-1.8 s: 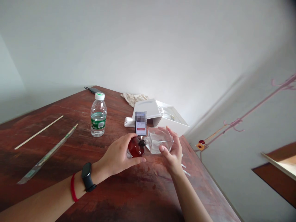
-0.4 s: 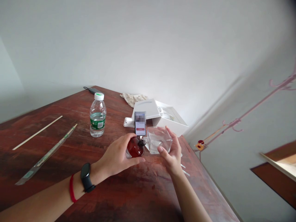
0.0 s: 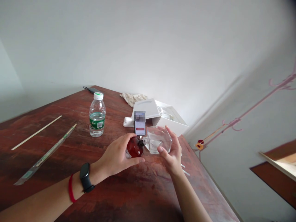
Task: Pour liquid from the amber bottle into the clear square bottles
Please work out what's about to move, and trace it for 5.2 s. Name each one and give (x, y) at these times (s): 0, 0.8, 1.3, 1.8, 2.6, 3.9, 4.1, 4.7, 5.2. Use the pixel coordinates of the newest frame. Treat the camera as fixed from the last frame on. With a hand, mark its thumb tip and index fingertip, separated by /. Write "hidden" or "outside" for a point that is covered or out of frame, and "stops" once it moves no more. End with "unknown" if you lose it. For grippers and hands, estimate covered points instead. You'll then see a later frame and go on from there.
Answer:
left hand: (145, 160)/(137, 139) (145, 161)/(137, 138) (145, 161)/(138, 138) (145, 161)/(138, 139) (146, 163)/(138, 138) (146, 163)/(139, 139) (146, 163)/(139, 138) (147, 166)/(139, 140) (147, 166)/(139, 139)

